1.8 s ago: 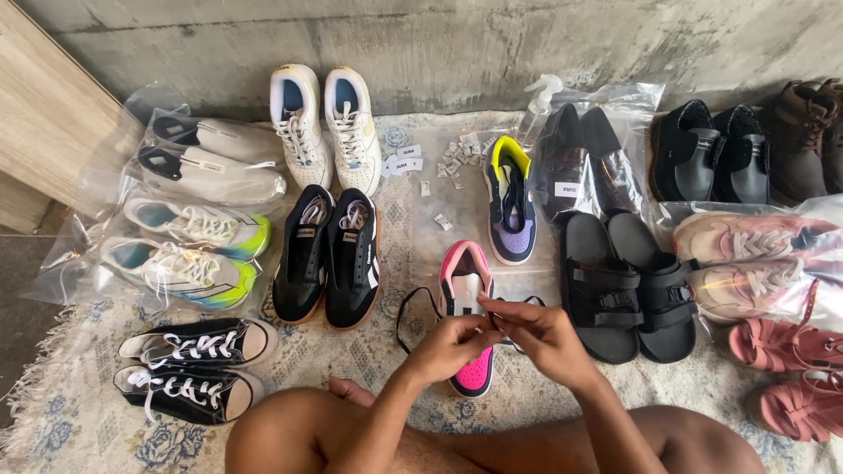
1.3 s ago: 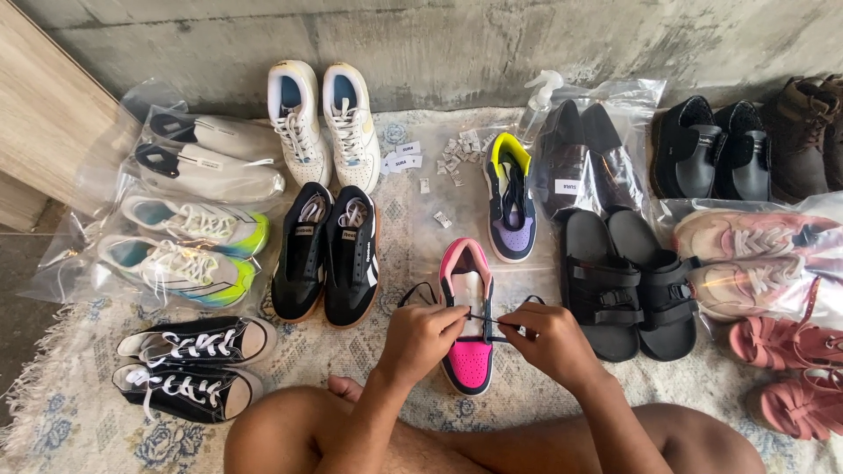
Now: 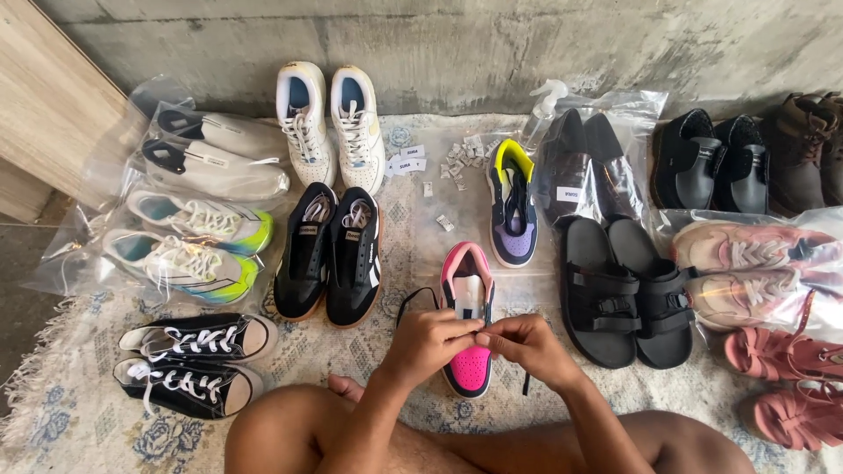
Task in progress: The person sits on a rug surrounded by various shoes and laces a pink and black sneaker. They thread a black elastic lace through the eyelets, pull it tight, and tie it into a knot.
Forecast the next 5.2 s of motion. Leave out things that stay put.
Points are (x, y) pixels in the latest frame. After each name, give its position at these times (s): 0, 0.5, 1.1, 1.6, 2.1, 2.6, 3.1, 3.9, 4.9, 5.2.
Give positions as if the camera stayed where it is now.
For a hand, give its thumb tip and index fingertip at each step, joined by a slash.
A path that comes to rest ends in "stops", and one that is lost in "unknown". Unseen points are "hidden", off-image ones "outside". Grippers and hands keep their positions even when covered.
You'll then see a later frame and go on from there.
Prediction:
black shoelace: (479, 334) (472, 342) (472, 341) (465, 340) (458, 341) (455, 342) (456, 342) (454, 337) (484, 340) (491, 340)
left hand: (474, 336)/(480, 320) (374, 346)/(367, 358) (451, 348)/(443, 335) (458, 323)/(465, 330) (445, 327)/(443, 322) (446, 338)/(447, 333) (443, 338)/(448, 334) (451, 331)/(445, 323) (458, 334)/(448, 324) (459, 333)/(447, 322)
right hand: (483, 342)/(477, 343) (548, 300)/(540, 309) (498, 327)/(496, 327) (463, 336)/(464, 337) (468, 340)/(465, 337) (469, 345)/(462, 339) (465, 345)/(458, 338) (471, 337)/(457, 333) (548, 339)/(538, 343) (579, 339)/(577, 348)

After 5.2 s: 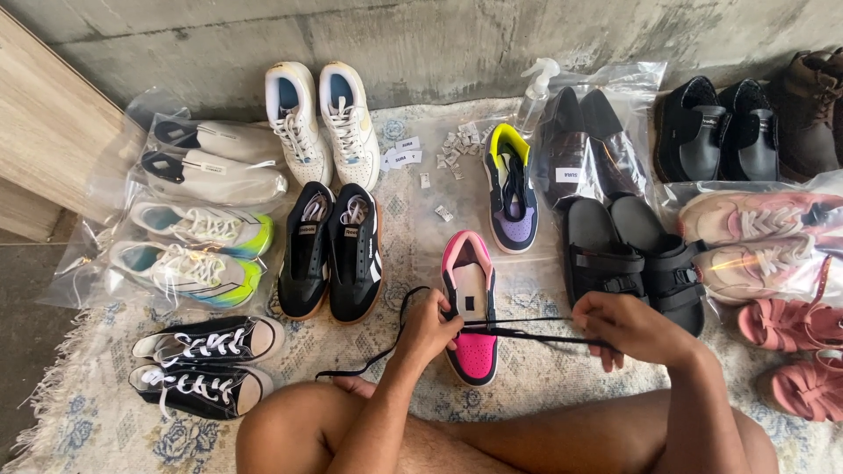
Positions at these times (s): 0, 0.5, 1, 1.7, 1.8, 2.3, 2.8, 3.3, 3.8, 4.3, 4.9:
black shoelace: (493, 329) (486, 328) (486, 328) (472, 332) (480, 329) (475, 322) (486, 320) (489, 321) (492, 320) (490, 321) (483, 324)
left hand: (460, 323)/(448, 313) (464, 317)/(467, 298) (478, 316)/(479, 312) (501, 321)/(514, 308) (475, 311)/(492, 292) (460, 319)/(463, 308) (459, 319)/(460, 318) (457, 319)/(459, 318) (453, 324)/(463, 315) (465, 329)/(466, 327) (469, 318)/(465, 316)
right hand: (581, 324)/(580, 334) (531, 303)/(520, 304) (535, 310)/(523, 315) (484, 332)/(489, 336) (478, 324)/(488, 334) (482, 328)/(495, 332) (522, 303)/(522, 307) (541, 298)/(540, 293) (545, 290)/(537, 296) (541, 288)/(529, 298) (501, 298)/(492, 300)

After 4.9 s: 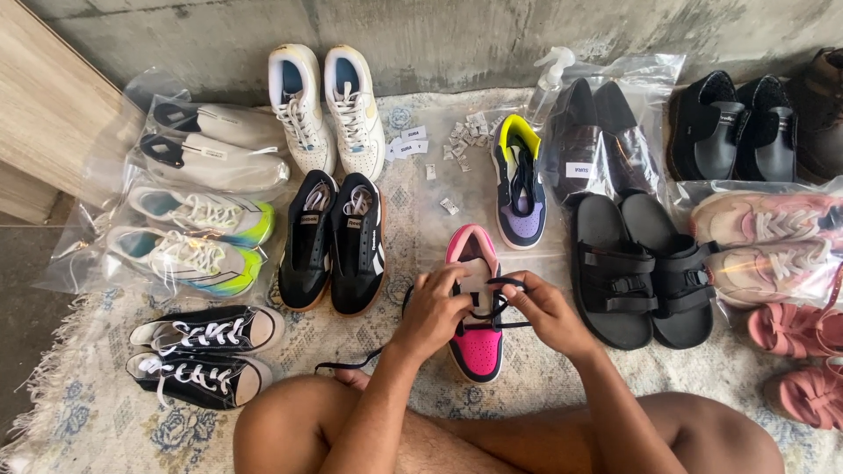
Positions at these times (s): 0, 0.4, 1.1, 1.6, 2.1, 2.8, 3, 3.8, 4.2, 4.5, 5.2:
black shoelace: (486, 316) (483, 313) (476, 310) (471, 306) (464, 307) (469, 306) (470, 304) (479, 295) (487, 323) (526, 276) (467, 315)
left hand: (472, 309)/(468, 308) (472, 296)/(475, 293) (453, 281)/(452, 270) (466, 290)/(467, 280) (449, 319)/(429, 318) (458, 333)/(444, 327) (452, 326)/(448, 327) (476, 300)/(468, 316) (538, 273)/(530, 289) (527, 301)/(527, 277) (450, 306)/(465, 296)
right hand: (506, 290)/(497, 292) (510, 288)/(502, 293) (500, 294)/(496, 302) (489, 302)/(488, 306) (501, 288)/(498, 293) (503, 286)/(503, 287) (503, 285)/(505, 288) (545, 272)/(538, 279) (521, 307)/(520, 291) (533, 282)/(533, 279) (474, 318)/(473, 312)

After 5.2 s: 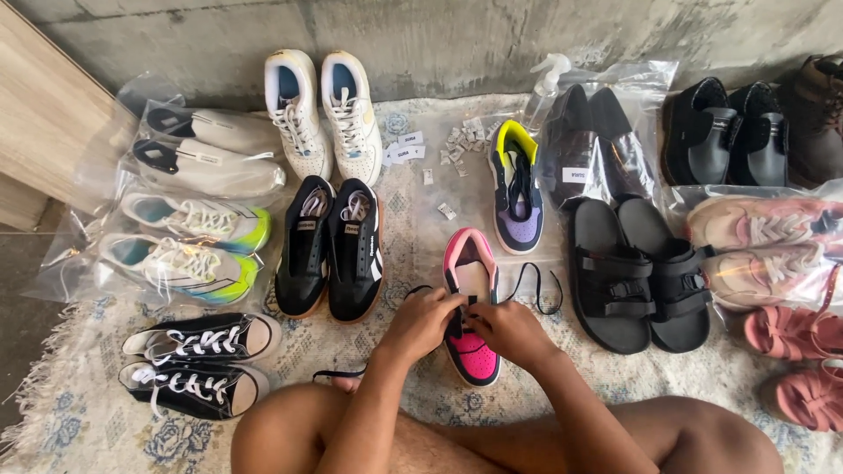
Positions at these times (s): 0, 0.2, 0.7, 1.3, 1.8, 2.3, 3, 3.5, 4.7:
left hand: (448, 310)/(463, 300) (448, 311)/(465, 300) (451, 310)/(465, 304) (450, 310)/(464, 302) (447, 309)/(461, 307) (447, 311)/(458, 309) (455, 325)/(465, 314) (460, 331)/(460, 319) (478, 308)/(479, 307)
right hand: (472, 322)/(471, 316) (471, 322)/(478, 322) (493, 300)/(491, 296) (470, 326)/(471, 327) (466, 324)/(465, 324) (478, 315)/(486, 321) (487, 316)/(487, 316) (492, 316)/(492, 314) (500, 328)/(508, 307)

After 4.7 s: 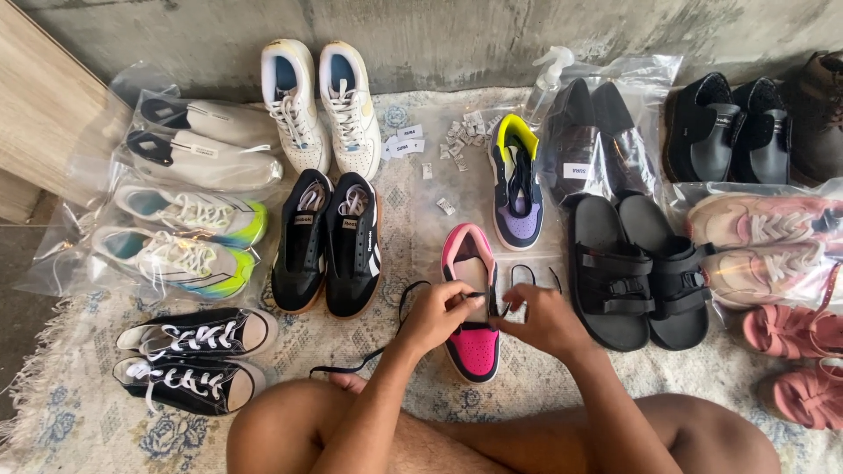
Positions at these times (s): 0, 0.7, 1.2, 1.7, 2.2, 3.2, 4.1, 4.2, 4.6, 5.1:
black shoelace: (478, 313) (473, 300) (473, 282) (487, 281) (505, 316) (462, 300) (465, 286) (449, 302) (448, 330) (443, 325)
left hand: (477, 304)/(478, 302) (477, 285)/(485, 291) (435, 286)/(442, 296) (431, 297)/(431, 298) (449, 338)/(444, 337) (432, 349)/(424, 326) (460, 432)/(452, 431) (501, 452)/(489, 452) (585, 422)/(573, 422) (558, 357)/(552, 364)
right hand: (498, 323)/(507, 303) (482, 315)/(483, 291) (565, 286)/(581, 309) (675, 259)/(678, 285) (793, 258)/(780, 271) (500, 295)/(487, 283) (555, 273)/(558, 231) (479, 289)/(471, 248) (280, 454)/(263, 434) (311, 396)/(316, 398)

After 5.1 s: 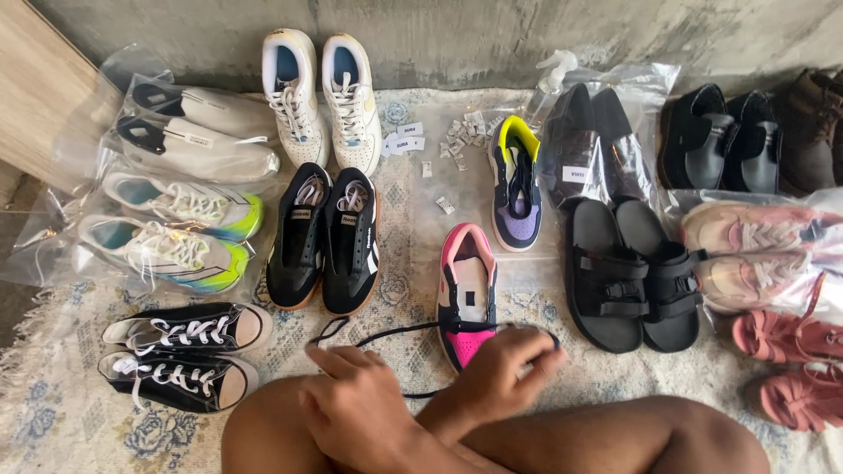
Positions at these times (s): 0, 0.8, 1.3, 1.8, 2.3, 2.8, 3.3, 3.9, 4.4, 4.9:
black shoelace: (448, 325) (488, 318) (473, 323) (457, 325) (456, 325) (463, 322) (477, 320) (462, 320) (465, 321) (471, 320)
left hand: (562, 360)/(555, 366) (486, 303)/(493, 304) (453, 328)/(447, 322) (448, 322)/(445, 326) (438, 322)/(434, 328) (410, 333)/(410, 335) (469, 326)/(472, 321) (451, 309)/(456, 310) (456, 326)/(460, 327) (466, 326)/(470, 326)
right hand: (312, 395)/(318, 397) (528, 332)/(526, 334) (529, 302)/(534, 307) (459, 333)/(465, 326) (461, 334)/(470, 331) (499, 315)/(502, 318) (512, 312)/(507, 316) (465, 343)/(468, 335) (474, 316)/(472, 318) (470, 336)/(473, 320)

